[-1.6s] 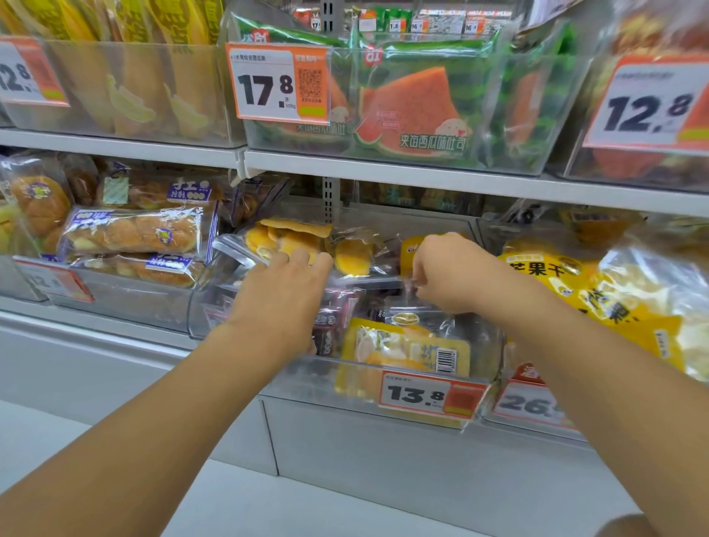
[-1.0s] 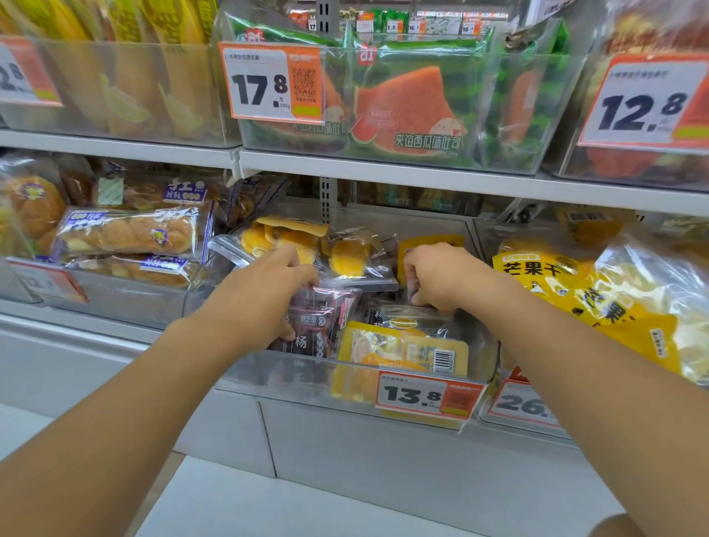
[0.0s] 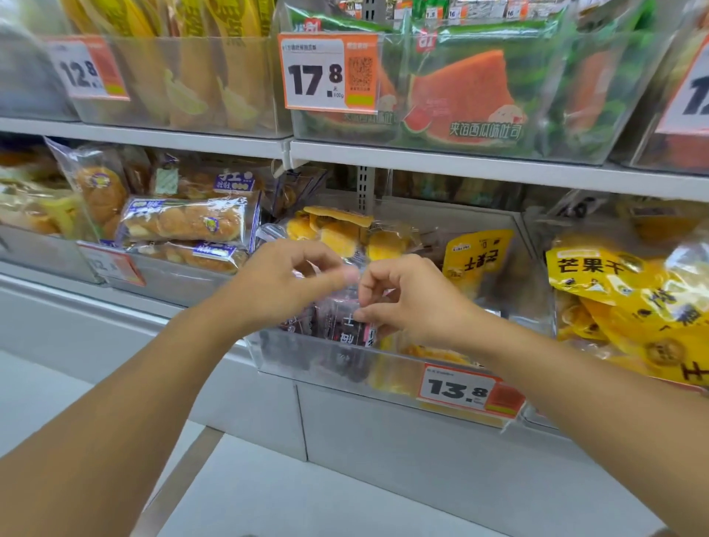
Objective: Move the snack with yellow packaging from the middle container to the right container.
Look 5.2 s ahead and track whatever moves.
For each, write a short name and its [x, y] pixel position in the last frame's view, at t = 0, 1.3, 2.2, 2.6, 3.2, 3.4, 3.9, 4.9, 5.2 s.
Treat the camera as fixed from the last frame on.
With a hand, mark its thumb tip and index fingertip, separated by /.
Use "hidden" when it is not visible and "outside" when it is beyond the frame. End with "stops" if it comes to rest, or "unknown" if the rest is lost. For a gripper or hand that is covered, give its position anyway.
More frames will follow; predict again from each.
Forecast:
pale yellow mango packet with barcode: [415, 360] [418, 249] [308, 251] [319, 266] [326, 270] [306, 263] [326, 269] [282, 268] [270, 267]
yellow dried mango packet: [476, 264] [476, 264] [456, 261] [469, 265] [417, 228] [375, 245] [361, 240] stops
clear-backed dried mango packet: [388, 246] [388, 246] [388, 246] [388, 246] [388, 246] [388, 246] [388, 246] [388, 246] [403, 243]
left hand: [355, 274]/[349, 277] [394, 285]/[402, 214] [280, 266]/[321, 224] [333, 279]/[331, 242] [331, 255]/[340, 242] [298, 208]/[310, 192] [373, 264]/[336, 222] [381, 241]/[345, 202] [400, 265]/[386, 225]
right hand: [359, 316]/[370, 311] [490, 243]/[476, 245] [467, 274]/[449, 212] [492, 254]/[483, 252] [456, 182]/[474, 204] [418, 224]/[419, 233] [416, 260]/[439, 279] [423, 285]/[439, 287] [424, 269]/[436, 277]

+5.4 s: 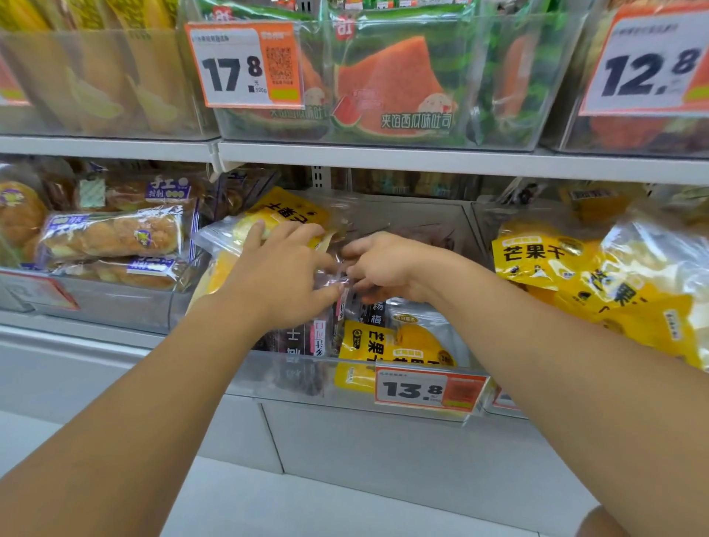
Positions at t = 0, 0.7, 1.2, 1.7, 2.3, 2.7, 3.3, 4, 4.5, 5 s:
yellow dried mango packet: [401, 347] [394, 349] [409, 339] [404, 239] [559, 228] [594, 246] [615, 263] [600, 255] stops
clear-backed dried mango packet: [348, 240] [346, 233] [346, 233] [346, 233] [346, 233] [346, 233] [346, 233] [346, 233] [339, 243] [321, 217]
left hand: [348, 283]/[341, 264] [347, 274]/[346, 260] [345, 267]/[348, 251] [353, 260]/[368, 231] [501, 233]/[519, 210] [578, 258]/[559, 219] [577, 267]/[566, 235] [349, 265]/[327, 223] [328, 255]/[314, 220] [318, 245]/[306, 215]
right hand: [352, 272]/[338, 255] [402, 359]/[400, 316] [391, 330]/[405, 312] [412, 216]/[431, 228] [610, 229]/[591, 228] [615, 249]/[585, 209] [590, 270]/[574, 213] [381, 259]/[398, 258] [356, 230]/[360, 244] [344, 236]/[332, 236]

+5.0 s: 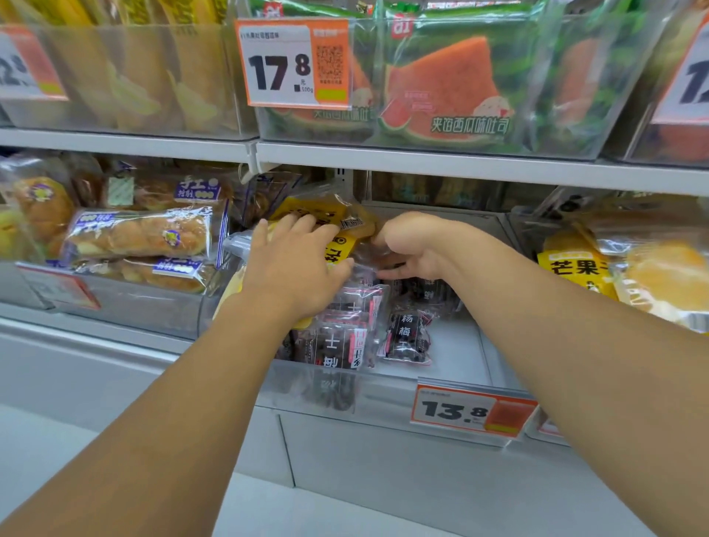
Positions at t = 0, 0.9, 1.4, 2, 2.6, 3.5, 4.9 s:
dark dried bayberry packet: [407, 335] [407, 335] [407, 335] [407, 345] [410, 293] [414, 321] [417, 343]
left hand: [351, 252]/[338, 221] [397, 292]/[390, 273] [390, 289]/[386, 285] [391, 290]/[382, 293] [407, 289]/[406, 268] [412, 308]/[400, 290] [406, 340]/[402, 308]
right hand: [375, 244]/[362, 243] [427, 251]/[428, 250] [425, 262]/[415, 247] [405, 342]/[427, 316] [425, 261]/[435, 250] [465, 235]/[457, 240] [417, 297]/[424, 306]

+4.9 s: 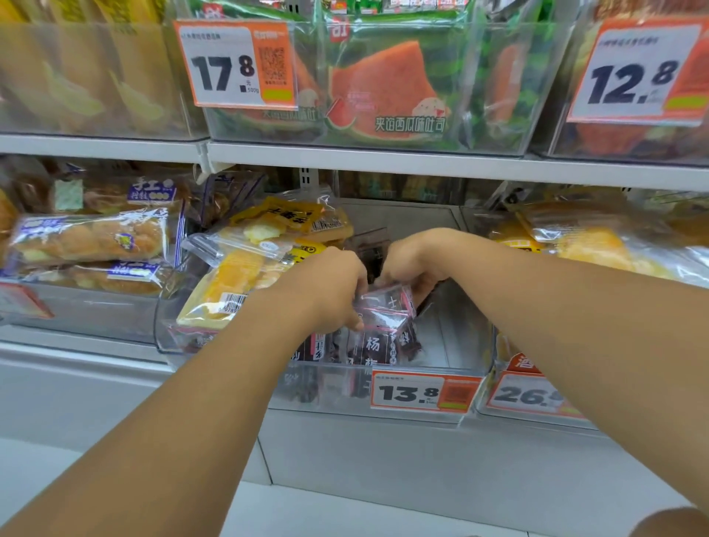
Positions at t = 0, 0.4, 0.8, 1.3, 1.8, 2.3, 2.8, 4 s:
dark dried bayberry packet: [374, 332] [381, 333] [376, 315] [377, 313] [365, 310] [369, 304] hidden hidden
dark dried bayberry packet: hidden hidden hidden hidden hidden [417, 285] [378, 312] [369, 311]
left hand: [366, 330]/[362, 300] [369, 314]/[363, 309] [366, 275]/[360, 276] [366, 273]/[362, 273] [380, 295]/[368, 253] [362, 296]/[355, 244] [354, 279]/[369, 264] [343, 310]/[360, 251]
right hand: [378, 289]/[385, 298] [377, 283]/[384, 273] [384, 255]/[393, 256] [386, 307]/[391, 290] [375, 320]/[372, 280] [435, 260]/[429, 259] [384, 294]/[398, 291] [371, 326]/[382, 277]

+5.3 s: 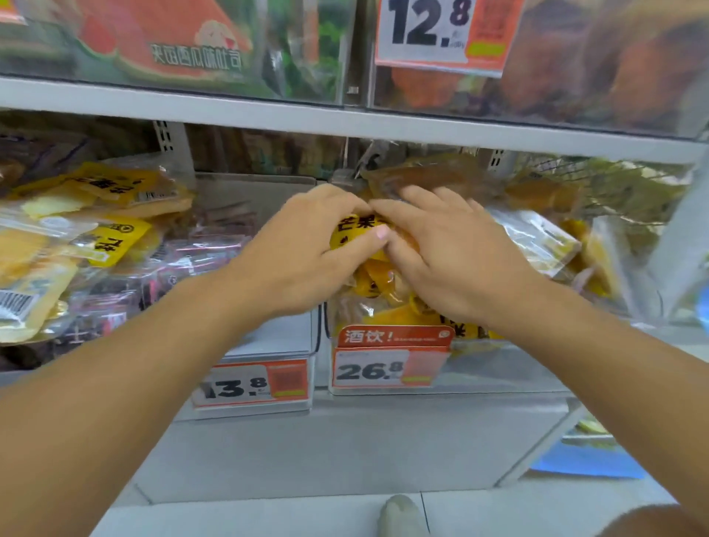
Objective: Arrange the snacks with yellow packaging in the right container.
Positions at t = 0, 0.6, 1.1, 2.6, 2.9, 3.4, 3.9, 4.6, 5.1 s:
yellow dried mango packet: hidden [432, 238] [394, 239] [407, 269] stops
yellow dried mango packet: hidden [466, 302] [449, 306] stops
dark dried bayberry packet: hidden hidden hidden [373, 156] [338, 164] [252, 205] [218, 249] [202, 304] [201, 311]
left hand: [386, 231]/[379, 212] [450, 295]/[410, 195] [417, 321]/[392, 201] [394, 178]/[375, 163] [363, 195]/[339, 176] [264, 224]/[241, 186] [174, 241]/[190, 234] [191, 305]/[179, 278] [208, 287]/[204, 259]
right hand: [379, 230]/[373, 201] [440, 303]/[441, 203] [424, 275]/[415, 221] [346, 219]/[343, 186] [342, 221]/[341, 182] [334, 221]/[345, 201] [188, 332]/[239, 249] [208, 298]/[219, 294] [192, 248]/[198, 225]

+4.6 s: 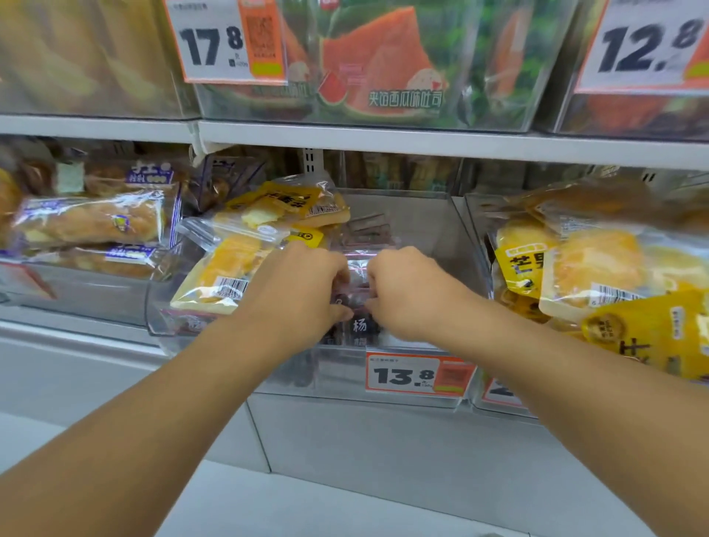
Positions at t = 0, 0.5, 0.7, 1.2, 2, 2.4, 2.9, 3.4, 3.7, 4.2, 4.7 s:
yellow dried mango packet: [596, 268] [596, 268] [601, 267] [614, 264] [600, 248] [620, 249] [627, 224] [400, 181] [389, 202] [458, 278] [432, 254]
yellow dried mango packet: [642, 330] [642, 330] [643, 329] [646, 327] [655, 321] [672, 323] [670, 305] [444, 243] [413, 256] hidden hidden
yellow and clear mango pouch: hidden hidden hidden hidden hidden hidden hidden [628, 413] [628, 413] [628, 413] [689, 437]
left hand: [358, 304]/[349, 280] [382, 291]/[382, 266] [536, 228]/[545, 230] [670, 383]/[574, 208] [626, 335]/[574, 246] [650, 321]/[589, 243] [642, 298]/[602, 260] [442, 228]/[425, 231] [397, 250]/[385, 250] [477, 272]/[467, 270] [560, 345]/[520, 307]
right hand: [369, 300]/[381, 298] [390, 258]/[405, 239] [543, 267]/[545, 255] [637, 366]/[690, 278] [604, 326]/[627, 264] [621, 312]/[640, 256] [619, 263]/[633, 242] [406, 207]/[407, 184] [394, 246]/[399, 220] [463, 256]/[471, 277] [528, 195]/[510, 232]

